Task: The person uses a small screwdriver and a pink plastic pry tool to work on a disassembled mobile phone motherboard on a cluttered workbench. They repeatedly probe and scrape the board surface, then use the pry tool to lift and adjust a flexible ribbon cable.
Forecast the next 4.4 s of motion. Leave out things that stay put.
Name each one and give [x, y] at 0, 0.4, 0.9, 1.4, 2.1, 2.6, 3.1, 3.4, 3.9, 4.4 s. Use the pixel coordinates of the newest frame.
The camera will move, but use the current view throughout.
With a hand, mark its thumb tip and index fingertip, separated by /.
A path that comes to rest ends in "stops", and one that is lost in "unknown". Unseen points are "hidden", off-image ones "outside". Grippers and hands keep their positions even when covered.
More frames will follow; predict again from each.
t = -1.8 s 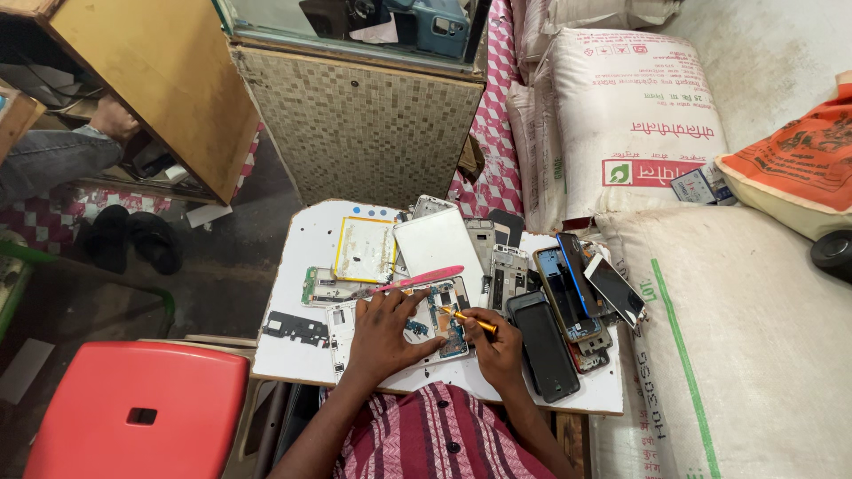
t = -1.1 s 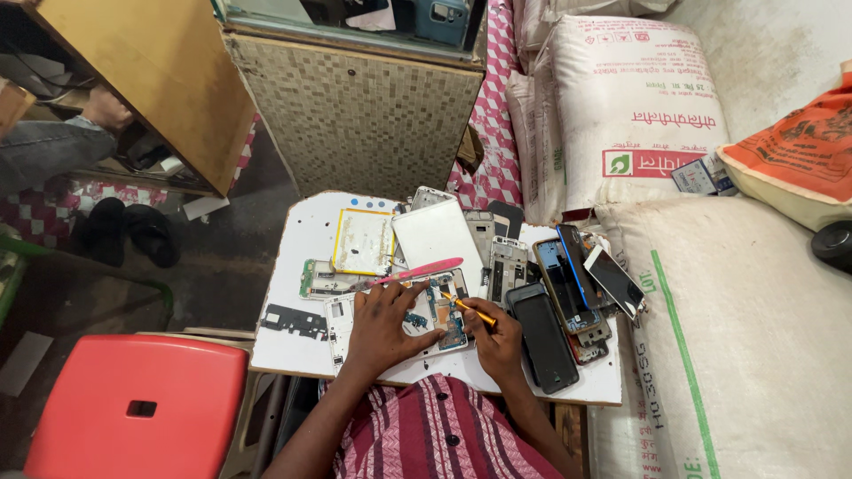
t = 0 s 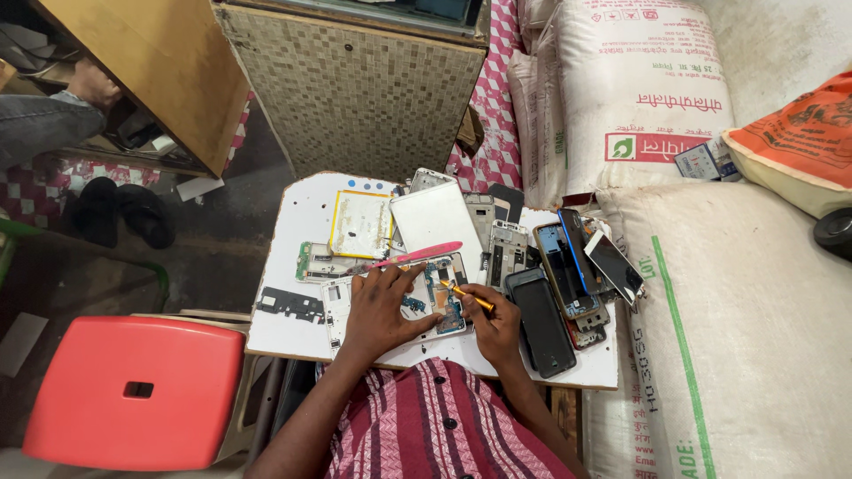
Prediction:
right hand: [466, 297]/[463, 287] [472, 295]/[468, 284] [474, 292]/[473, 280] [481, 292]/[478, 282] [484, 289]/[480, 281] [482, 289]/[478, 281] [483, 289]/[477, 282] [476, 291]/[471, 283] [469, 292]/[467, 283] [473, 295]/[468, 289]

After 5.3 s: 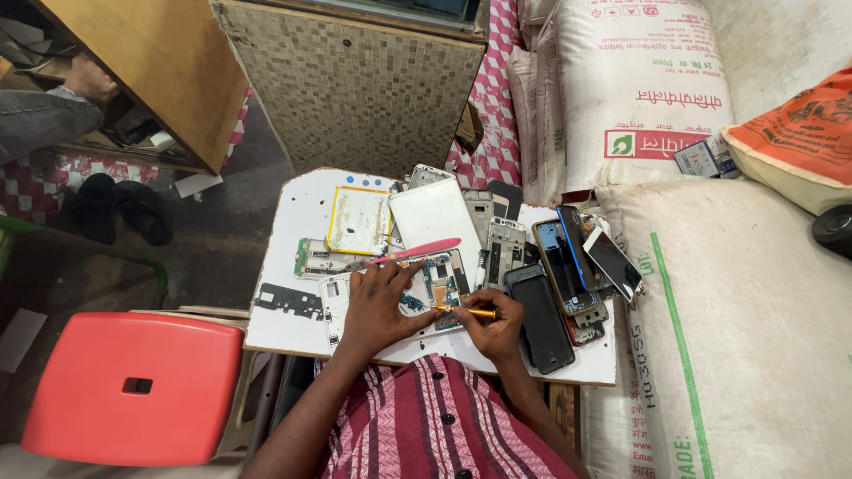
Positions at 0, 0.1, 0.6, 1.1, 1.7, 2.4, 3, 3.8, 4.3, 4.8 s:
small orange screwdriver: [467, 311] [467, 311] [477, 297] [475, 292] [471, 289] [474, 294] [484, 291] stops
right hand: [459, 309]/[468, 304] [457, 311]/[467, 308] [489, 289]/[480, 292] [490, 288]/[481, 289] [481, 290]/[474, 287] [483, 290]/[474, 291] [500, 288]/[492, 289] stops

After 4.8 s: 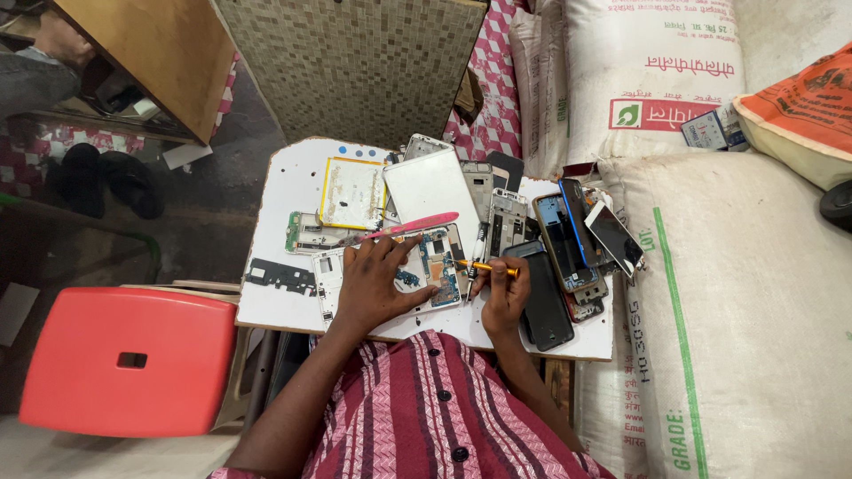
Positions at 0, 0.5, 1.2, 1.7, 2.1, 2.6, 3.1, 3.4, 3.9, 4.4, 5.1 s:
small orange screwdriver: [486, 267] [486, 269] [467, 271] [464, 268] [467, 265] [471, 263] [469, 262] [467, 264] [467, 265] [468, 262] [470, 269]
right hand: [499, 267]/[494, 265] [495, 270]/[492, 269] [471, 275]/[468, 270] [474, 271]/[470, 267] [475, 267]/[473, 262] [474, 264]/[478, 261] [472, 263]/[474, 260] [470, 265]/[473, 263] [470, 266]/[471, 262] [473, 268]/[470, 261] [478, 269]/[472, 267]

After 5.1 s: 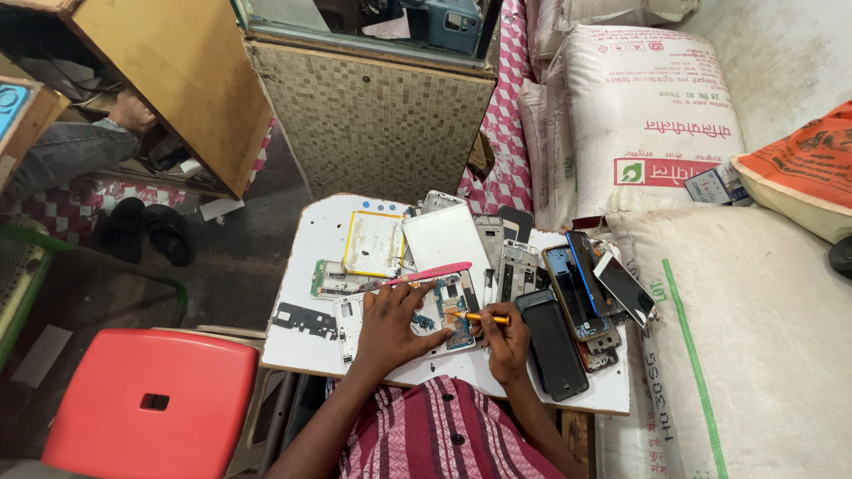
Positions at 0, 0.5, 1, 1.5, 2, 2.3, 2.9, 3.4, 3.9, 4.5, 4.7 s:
small orange screwdriver: [481, 317] [481, 321] [487, 322] [491, 324] [492, 325] [495, 324] [498, 326] [500, 326] [501, 322] [473, 314] [474, 315]
right hand: [488, 316]/[483, 315] [492, 318]/[487, 319] [500, 316]/[496, 318] [501, 315]/[496, 317] [502, 315]/[497, 317] [505, 314]/[502, 315] [509, 317]/[505, 318] [512, 316]/[508, 317] [515, 314]/[511, 315] [475, 318]/[470, 308] [478, 316]/[472, 309]

